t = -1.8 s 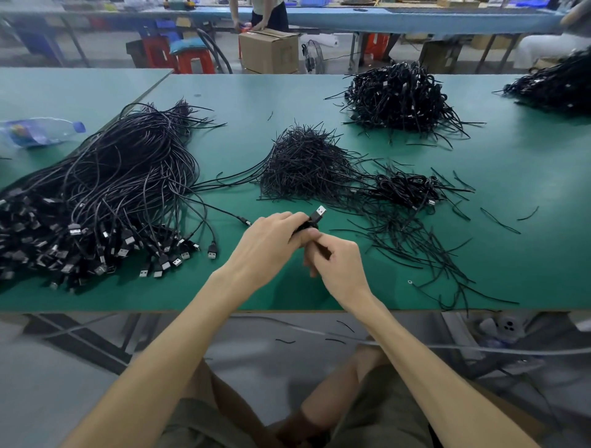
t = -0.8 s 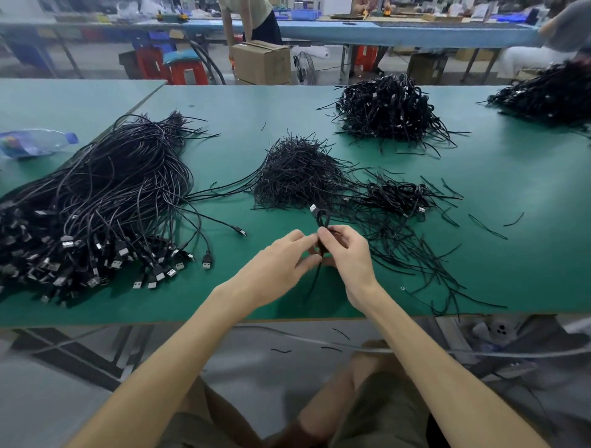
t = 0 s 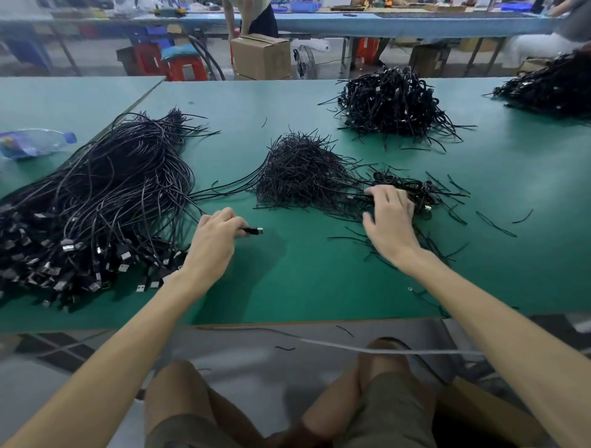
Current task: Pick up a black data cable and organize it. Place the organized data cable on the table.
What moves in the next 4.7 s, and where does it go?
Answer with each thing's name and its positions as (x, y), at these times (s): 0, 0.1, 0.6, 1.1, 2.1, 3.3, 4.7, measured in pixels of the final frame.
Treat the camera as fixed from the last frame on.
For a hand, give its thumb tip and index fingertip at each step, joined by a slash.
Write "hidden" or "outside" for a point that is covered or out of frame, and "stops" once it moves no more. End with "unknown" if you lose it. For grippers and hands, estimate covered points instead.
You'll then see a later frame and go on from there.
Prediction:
black USB data cable: (242, 230) (256, 229) (258, 246) (294, 236) (275, 260) (268, 254) (264, 260)
left hand: (242, 230)/(245, 229) (251, 226)/(259, 226) (324, 211)/(335, 217) (319, 229)/(336, 276) (289, 242)/(310, 230) (264, 218)/(304, 214) (250, 227)/(261, 242)
right hand: (368, 213)/(368, 191) (345, 222)/(344, 200) (291, 251)/(280, 243) (315, 259)/(320, 270) (302, 245)/(305, 268) (283, 262)/(303, 279) (273, 265)/(279, 243)

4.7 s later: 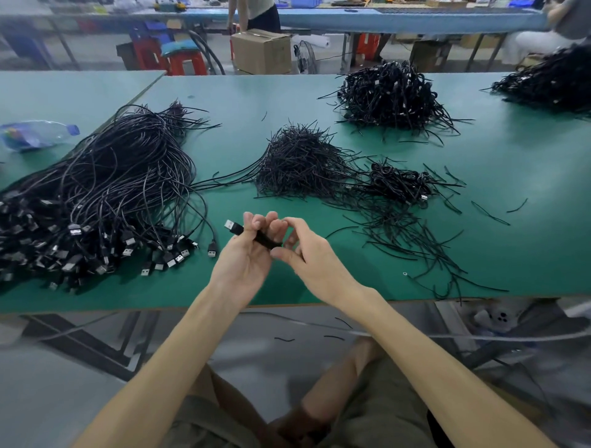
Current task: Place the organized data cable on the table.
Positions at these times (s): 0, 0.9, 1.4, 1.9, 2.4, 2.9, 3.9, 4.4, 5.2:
black USB data cable: (263, 240) (279, 244) (285, 234) (288, 239) (283, 238) (279, 243) (294, 228) (264, 209) (313, 215)
black twist tie: hidden hidden hidden hidden hidden hidden hidden (337, 238) (310, 218)
left hand: (250, 213)/(260, 226) (285, 233)/(289, 251) (296, 232)/(304, 244) (288, 240)/(291, 247) (283, 242)/(288, 246) (285, 247)/(292, 240) (287, 227)/(271, 243) (256, 212)/(259, 233) (304, 213)/(299, 235)
right hand: (272, 250)/(278, 229) (278, 261)/(275, 249) (291, 249)/(288, 234) (277, 256)/(281, 235) (274, 254)/(274, 225) (311, 252)/(287, 233) (305, 235)/(309, 222) (344, 228)/(349, 231) (314, 222)/(320, 226)

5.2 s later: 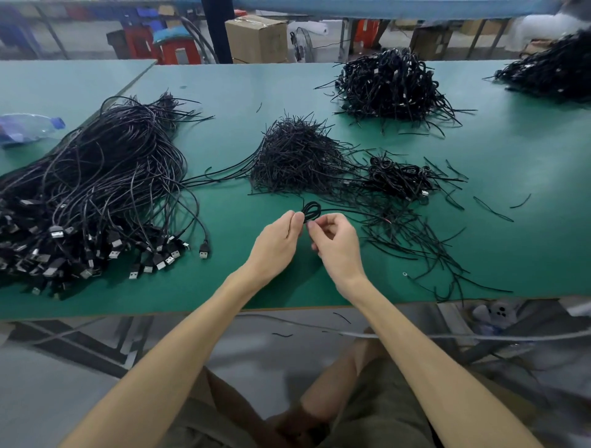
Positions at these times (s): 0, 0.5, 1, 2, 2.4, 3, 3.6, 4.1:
black USB data cable: (308, 213) (305, 214) (304, 228) (302, 223) (304, 221) (291, 246) (305, 228) (297, 213)
black twist tie: (306, 216) (300, 218) (299, 229) (299, 226) (307, 226) (297, 237) (303, 232) hidden
left hand: (299, 212)/(294, 235) (296, 209)/(291, 234) (295, 216)/(309, 235) (290, 213)/(285, 239) (296, 215)/(298, 230) (276, 242)/(313, 221) (299, 229)/(287, 232) (327, 224)/(333, 223)
right hand: (310, 221)/(316, 225) (302, 225)/(318, 212) (293, 239)/(293, 221) (303, 231)/(299, 236) (309, 228)/(310, 235) (300, 243)/(300, 244) (297, 245)/(295, 246) (314, 226)/(309, 244)

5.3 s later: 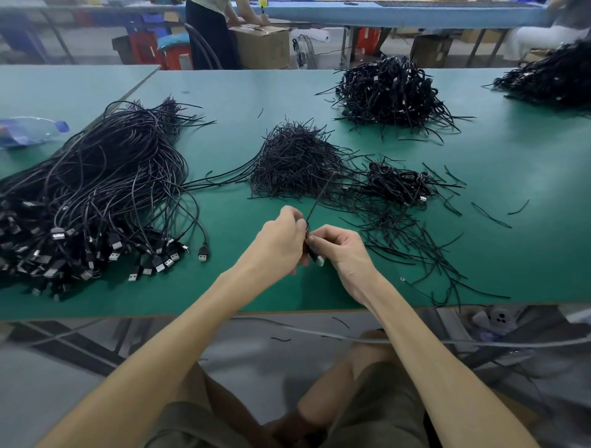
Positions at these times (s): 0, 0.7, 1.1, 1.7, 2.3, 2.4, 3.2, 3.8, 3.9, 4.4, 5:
black USB data cable: (309, 246) (314, 237) (316, 225) (307, 221) (385, 164) (393, 163) stops
black USB data cable: (199, 226) (199, 226) (199, 226) (199, 226) (202, 248) (203, 247) (257, 229) (289, 204) (293, 206) (300, 255) (274, 242)
left hand: (301, 220)/(303, 219) (305, 231)/(302, 228) (301, 237)/(291, 240) (307, 230)/(296, 235) (193, 250)/(222, 239) (191, 255)/(219, 241) (319, 215)/(317, 225) (305, 203)/(315, 235) (310, 206)/(321, 242) (325, 316)/(306, 338) (279, 260)/(291, 240)
right hand: (307, 238)/(305, 245) (304, 243)/(303, 243) (308, 239)/(308, 246) (311, 229)/(301, 232) (385, 167)/(399, 161) (392, 174)/(406, 163) (277, 274)/(270, 239) (274, 256)/(275, 229) (288, 247)/(272, 243) (308, 268)/(307, 273) (304, 236)/(312, 265)

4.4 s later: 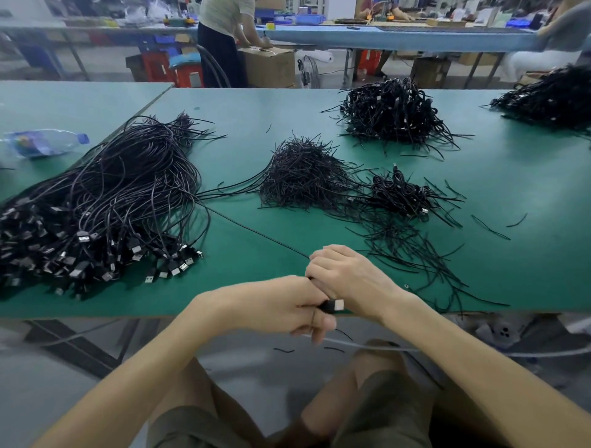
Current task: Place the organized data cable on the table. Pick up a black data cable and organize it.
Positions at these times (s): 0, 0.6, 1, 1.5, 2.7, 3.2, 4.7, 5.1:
black USB data cable: (309, 260) (285, 247) (289, 253) (296, 278) (280, 248) (277, 254) (287, 260) (292, 252)
left hand: (333, 318)/(315, 338) (289, 266)/(299, 248) (284, 239)/(317, 234) (303, 293)/(290, 305) (295, 254)/(293, 271) (276, 234)/(298, 231) (287, 264)/(280, 256) (299, 255)/(279, 271)
right hand: (316, 274)/(315, 279) (313, 243)/(321, 270) (298, 261)/(301, 290) (300, 258)/(323, 282) (295, 221)/(313, 258) (282, 235)/(285, 264) (302, 265)/(291, 256) (310, 260)/(301, 258)

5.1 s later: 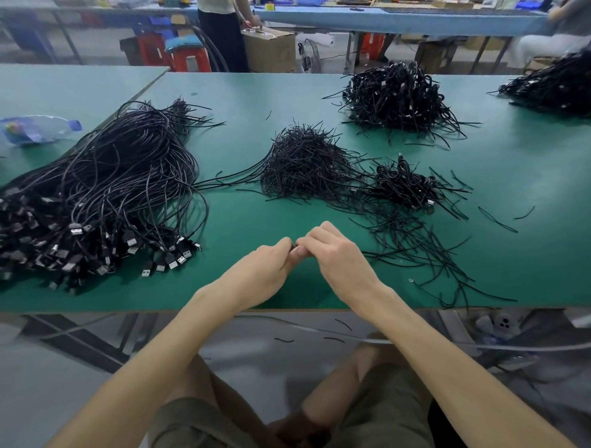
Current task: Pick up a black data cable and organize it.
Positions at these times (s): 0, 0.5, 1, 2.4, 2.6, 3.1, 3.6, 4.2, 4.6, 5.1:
black USB data cable: (294, 246) (276, 217) (282, 223) (282, 229) (281, 231) (285, 236) (285, 238) (280, 233) (286, 233) (287, 234)
black twist tie: hidden hidden (357, 214) (277, 234) (277, 236) (280, 239) (281, 241) (278, 240) (285, 239) (290, 236)
left hand: (301, 248)/(280, 264) (269, 218)/(264, 239) (275, 224)/(272, 248) (272, 226)/(270, 248) (271, 226)/(271, 249) (277, 229)/(289, 244) (277, 231)/(271, 255) (271, 227)/(271, 253) (276, 224)/(272, 254) (272, 225)/(284, 232)
right hand: (312, 253)/(303, 251) (351, 222)/(360, 217) (363, 212)/(364, 216) (282, 236)/(301, 229) (280, 240)/(291, 226) (276, 245)/(279, 231) (279, 254)/(283, 240) (281, 245)/(281, 242) (286, 245)/(288, 247) (295, 242)/(297, 244)

